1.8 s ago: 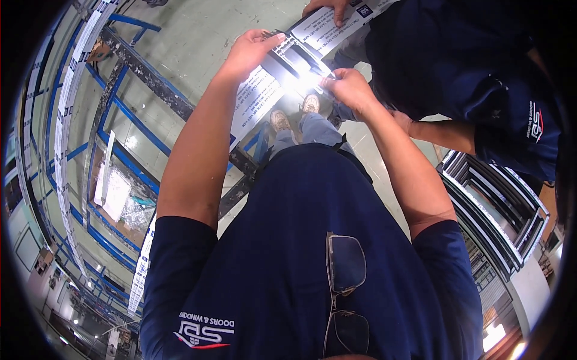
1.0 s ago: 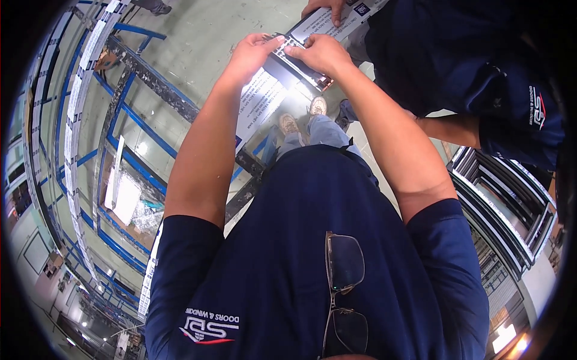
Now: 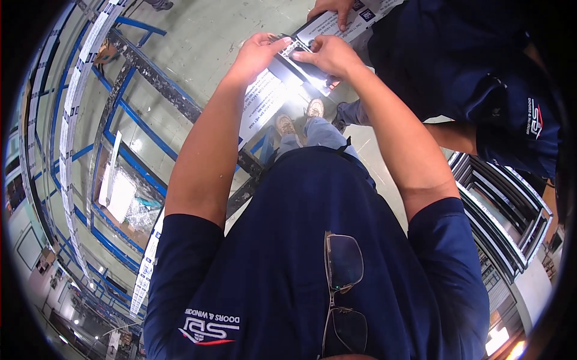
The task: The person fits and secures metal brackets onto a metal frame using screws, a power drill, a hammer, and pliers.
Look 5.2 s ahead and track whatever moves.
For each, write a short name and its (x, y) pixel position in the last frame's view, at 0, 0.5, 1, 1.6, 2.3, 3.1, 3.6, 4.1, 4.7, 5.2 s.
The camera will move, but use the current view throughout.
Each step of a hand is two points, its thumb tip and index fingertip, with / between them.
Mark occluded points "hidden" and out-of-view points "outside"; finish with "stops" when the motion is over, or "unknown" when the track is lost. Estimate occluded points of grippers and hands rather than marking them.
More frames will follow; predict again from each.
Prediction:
black aluminium profile bracket: (303, 66) (304, 63) (299, 64) (300, 66) (302, 63) (298, 64) (297, 63) (301, 64) (306, 70) (290, 83)
left hand: (290, 40)/(278, 39) (290, 40)/(278, 40) (288, 40)/(277, 40) (289, 41)/(277, 40) (288, 40)/(274, 39) (285, 39)/(275, 40) (289, 49)/(274, 25) (286, 47)/(282, 32) (287, 42)/(259, 26) (239, 49)/(254, 40)
right hand: (296, 60)/(315, 56) (320, 81)/(328, 91) (309, 60)/(324, 61) (290, 54)/(311, 45) (319, 77)/(332, 74) (315, 75)/(319, 84) (313, 77)/(315, 84) (314, 76)/(318, 82) (330, 80)/(340, 96) (325, 122)/(337, 104)

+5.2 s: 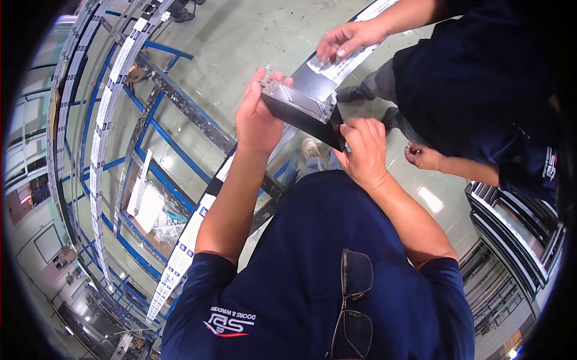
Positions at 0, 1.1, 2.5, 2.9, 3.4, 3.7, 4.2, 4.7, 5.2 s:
black aluminium profile bracket: (302, 110) (403, 76) stops
left hand: (251, 81)/(266, 71) (225, 100)/(228, 96) (240, 126)/(228, 123) (275, 112)/(243, 103) (310, 161)/(279, 135) (250, 176)/(212, 179) (256, 194)/(249, 199) (276, 177)/(254, 189) (272, 239)/(272, 246)
right hand: (335, 145)/(344, 128) (432, 120)/(402, 116) (411, 168)/(401, 172) (391, 184)/(391, 186) (379, 157)/(381, 161) (357, 153)/(361, 153) (287, 130)/(292, 128) (278, 118)/(236, 110) (273, 112)/(239, 103)

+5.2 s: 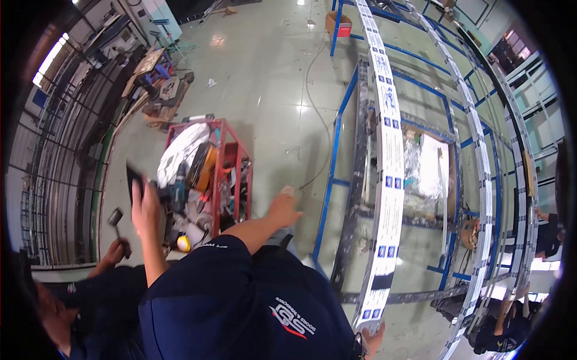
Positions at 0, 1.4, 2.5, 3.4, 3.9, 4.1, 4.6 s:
small silver metal bracket: hidden hidden hidden hidden (311, 28) (313, 24) (321, 18)
left hand: (298, 214)/(291, 200) (238, 84)/(237, 88) (326, 23)/(326, 24) (347, 29)/(348, 32) (316, 28)/(316, 29) (314, 23)/(315, 25) (321, 15)/(324, 21)
right hand: (363, 326)/(386, 317) (289, 8)/(289, 7) (359, 13)/(368, 14) (352, 9)/(363, 11) (357, 16)/(366, 15) (344, 9)/(353, 8) (270, 37)/(274, 42)

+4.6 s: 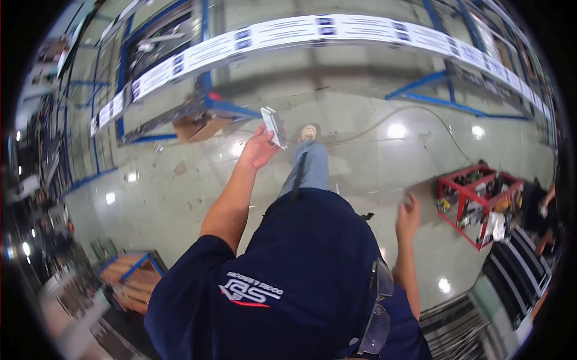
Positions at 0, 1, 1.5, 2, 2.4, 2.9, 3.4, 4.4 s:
small silver metal bracket: (274, 128) (469, 162) (475, 181) (463, 201) (496, 192) (516, 197) (507, 205) (505, 191)
left hand: (269, 129)/(274, 121) (472, 154)/(482, 165) (492, 121)/(495, 121) (518, 133)/(517, 134) (532, 143)/(530, 143) (518, 116)/(520, 116) (514, 113)/(515, 114) (514, 114)/(515, 114)
right hand: (399, 206)/(409, 194) (461, 164)/(462, 169) (476, 187)/(467, 193) (466, 202)/(456, 203) (497, 196)/(493, 200) (517, 200)/(513, 202) (509, 206)/(502, 206) (505, 187)/(503, 196)

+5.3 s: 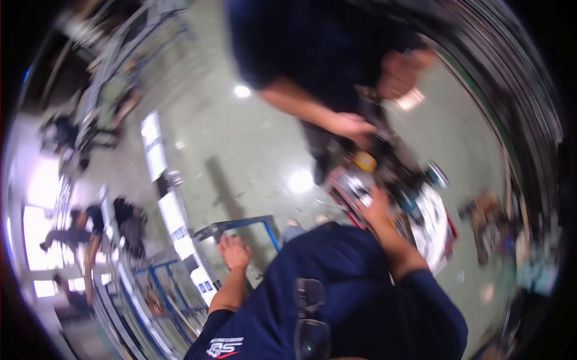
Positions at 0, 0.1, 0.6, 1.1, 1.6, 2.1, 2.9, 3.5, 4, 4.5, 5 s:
small silver metal bracket: (358, 189) (360, 190) (345, 187) hidden hidden hidden hidden (367, 185) stops
left hand: (246, 248)/(241, 241) (250, 248)/(244, 242) (254, 241)/(250, 241) (255, 240)/(255, 241) (254, 241)/(254, 242) (254, 244)/(253, 242) (248, 249)/(247, 245) stops
right hand: (357, 203)/(371, 184) (359, 203)/(373, 184) (347, 196)/(353, 187) (351, 198)/(354, 199) (344, 203)/(344, 199) (345, 203)/(347, 200) (341, 218)/(344, 215) (338, 224)/(339, 223) (336, 229)/(337, 227) (331, 228)/(333, 225) (329, 229)/(332, 225)

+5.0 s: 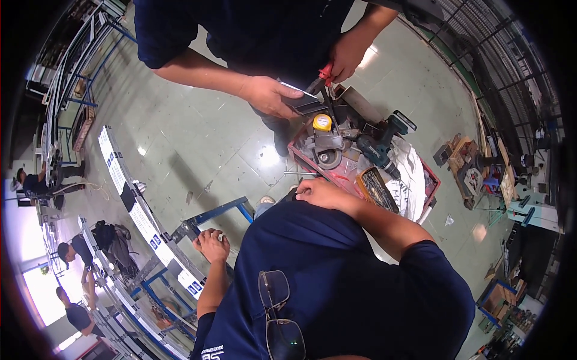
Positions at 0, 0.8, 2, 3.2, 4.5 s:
black aluminium profile bracket: (302, 99) (302, 99) (302, 99) (171, 242) (132, 213)
left hand: (224, 238)/(221, 233) (224, 237)/(220, 232) (190, 213)/(195, 204) (194, 236)/(176, 229) (158, 230)/(155, 231)
right hand: (297, 197)/(299, 192) (293, 198)/(296, 193) (312, 158)/(313, 148) (211, 217)/(200, 204) (162, 195)/(152, 183)

